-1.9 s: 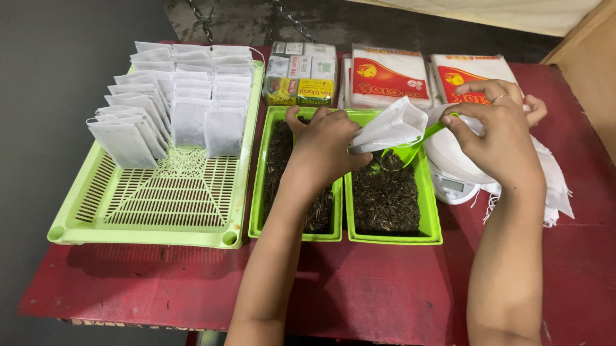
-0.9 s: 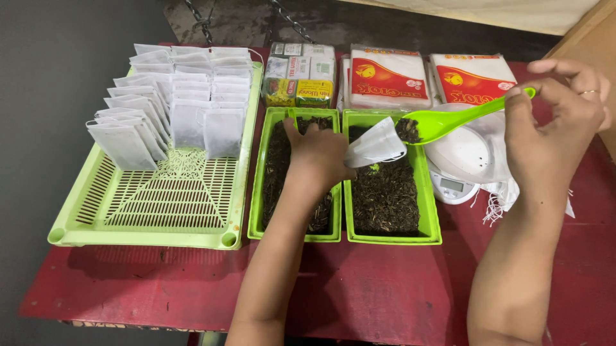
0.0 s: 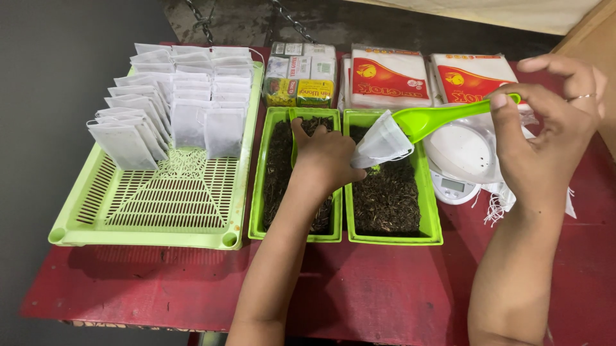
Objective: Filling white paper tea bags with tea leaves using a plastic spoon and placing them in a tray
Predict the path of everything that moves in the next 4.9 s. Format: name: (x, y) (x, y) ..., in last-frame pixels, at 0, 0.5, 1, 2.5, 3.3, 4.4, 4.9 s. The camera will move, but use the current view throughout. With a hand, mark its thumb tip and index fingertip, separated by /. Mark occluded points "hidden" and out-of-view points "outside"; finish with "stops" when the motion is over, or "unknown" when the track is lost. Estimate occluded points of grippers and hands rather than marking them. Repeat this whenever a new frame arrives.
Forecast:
white paper tea bag: (383, 142) (381, 141) (381, 139) (398, 96) (403, 126) (410, 102) (421, 100)
green plastic spoon: (446, 114) (443, 113) (441, 112) (393, 166) stops
left hand: (364, 175)/(344, 169) (362, 174)/(341, 170) (362, 173)/(342, 167) (392, 137)/(366, 129) (395, 141)/(399, 129) (407, 147)/(399, 134) (402, 144)/(390, 149)
right hand: (499, 89)/(495, 97) (498, 90)/(493, 95) (502, 89)/(493, 95) (411, 125)/(417, 119) (409, 132)/(412, 129) (414, 144)/(413, 125) (410, 145)/(412, 132)

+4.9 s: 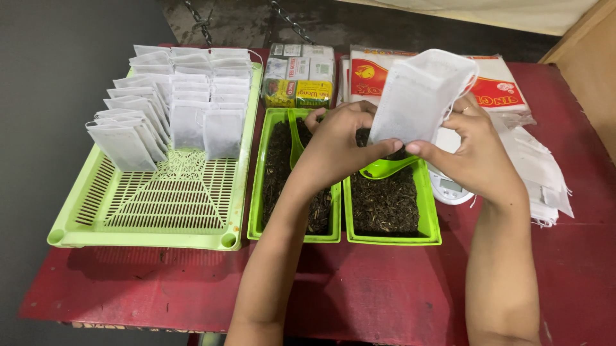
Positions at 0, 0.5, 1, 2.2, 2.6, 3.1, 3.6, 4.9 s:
white paper tea bag: (420, 100) (422, 110) (424, 115) (428, 96) (430, 120) (427, 117) (421, 116) (396, 107)
left hand: (401, 144)/(388, 149) (403, 156)/(383, 158) (405, 160)/(387, 157) (405, 140)/(392, 131) (402, 155)/(386, 150) (404, 156)/(387, 142) (395, 134)/(395, 128) (364, 122)/(360, 122)
right hand: (409, 145)/(411, 133) (412, 153)/(425, 143) (407, 136)/(410, 108) (422, 115)/(427, 133) (398, 137)/(402, 108) (404, 130)/(410, 111) (409, 126)/(409, 93) (416, 115)/(416, 113)

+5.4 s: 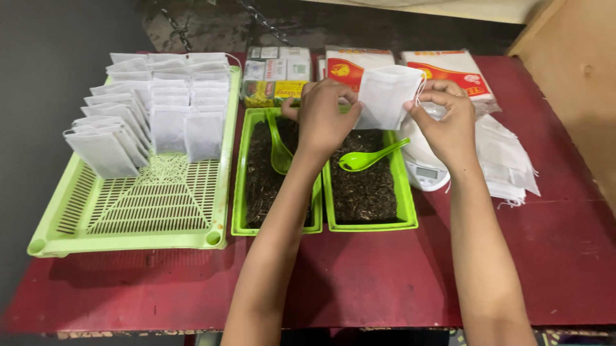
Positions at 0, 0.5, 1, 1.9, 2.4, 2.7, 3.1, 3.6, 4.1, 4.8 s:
white paper tea bag: (388, 96) (456, 89) (465, 102) (444, 104) (444, 104) (444, 104) (444, 104) (451, 108) (450, 92) (280, 74)
left hand: (362, 111)/(358, 109) (427, 94)/(424, 94) (438, 104)/(439, 103) (417, 93)/(418, 89) (399, 83)/(397, 84) (408, 86)/(402, 88) (426, 93)/(420, 94) (430, 105)/(425, 102) (423, 91)/(420, 87) (258, 70)/(258, 67)
right hand: (408, 105)/(412, 102) (470, 104)/(474, 101) (481, 117)/(485, 113) (485, 113)/(484, 107) (510, 110)/(508, 107) (488, 111)/(487, 101) (470, 110)/(467, 105) (463, 117)/(469, 113) (465, 105)/(474, 102) (305, 81)/(311, 84)

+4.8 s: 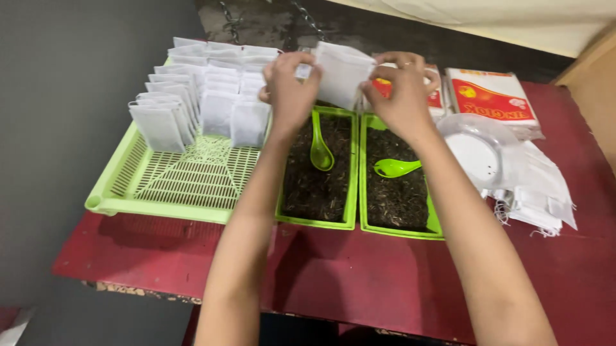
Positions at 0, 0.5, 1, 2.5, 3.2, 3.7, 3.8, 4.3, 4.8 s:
white paper tea bag: (341, 75) (219, 101) (163, 130) (159, 142) stops
white paper tea bag: hidden hidden hidden hidden hidden (544, 188) (544, 188) (546, 183) (557, 142)
left hand: (320, 69)/(319, 66) (195, 96)/(193, 94) (143, 131)/(140, 129) (293, 85)/(291, 70) (516, 135)/(516, 131) (538, 165)/(533, 157) (535, 169)/(533, 161) (538, 170)/(526, 162) (575, 116)/(546, 140)
right hand: (362, 84)/(367, 87) (241, 109)/(243, 108) (189, 136)/(187, 134) (322, 91)/(312, 89) (525, 125)/(525, 119) (556, 166)/(560, 159) (543, 174)/(549, 167) (557, 167)/(558, 159) (576, 128)/(583, 121)

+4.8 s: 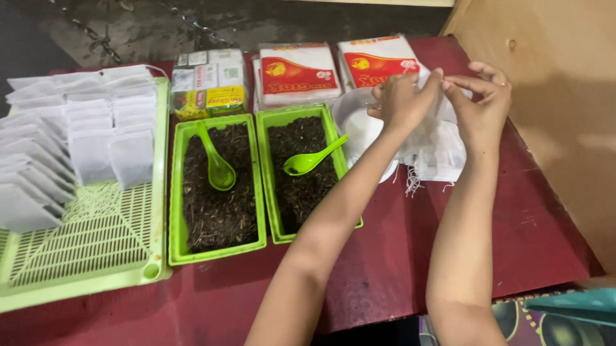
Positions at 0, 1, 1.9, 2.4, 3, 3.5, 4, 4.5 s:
white paper tea bag: (431, 101) (257, 111) (268, 130) (263, 138) (253, 144) (253, 144) (252, 135) (260, 145)
left hand: (438, 71)/(425, 99) (250, 99)/(251, 91) (237, 124)/(223, 120) (250, 132)/(241, 123) (240, 124)/(238, 123) (233, 124)/(241, 129) (234, 119)/(235, 114) (255, 123)/(245, 115)
right hand: (445, 82)/(448, 74) (273, 102)/(265, 80) (261, 114)/(270, 111) (252, 124)/(259, 120) (247, 121)/(248, 119) (250, 120)/(251, 122) (271, 90)/(263, 100) (259, 117)/(258, 113)

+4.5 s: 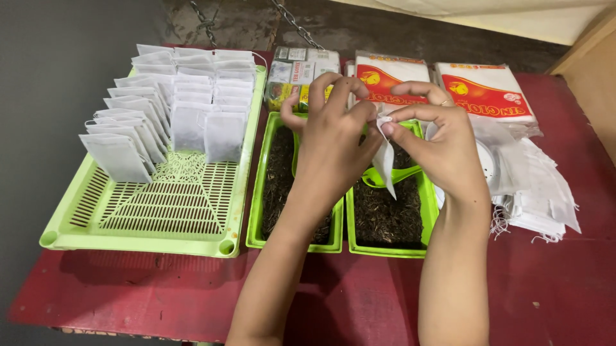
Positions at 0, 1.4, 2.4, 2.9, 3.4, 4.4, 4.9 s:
green plastic spoon: (398, 174) (398, 174) (398, 174) (398, 174) (399, 175) (418, 146) (415, 165)
white paper tea bag: (384, 154) (386, 133) (386, 141) (367, 125) stops
left hand: (377, 131)/(370, 121) (374, 119)/(367, 109) (386, 173)/(376, 133) (339, 138)/(341, 135) (339, 139)/(338, 147) (347, 143)/(341, 147) (348, 145)/(342, 144)
right hand: (383, 125)/(384, 121) (399, 118)/(404, 116) (413, 134)/(407, 125) (436, 164)/(430, 145) (433, 171)/(427, 164) (411, 139)/(412, 131) (435, 164)/(431, 159)

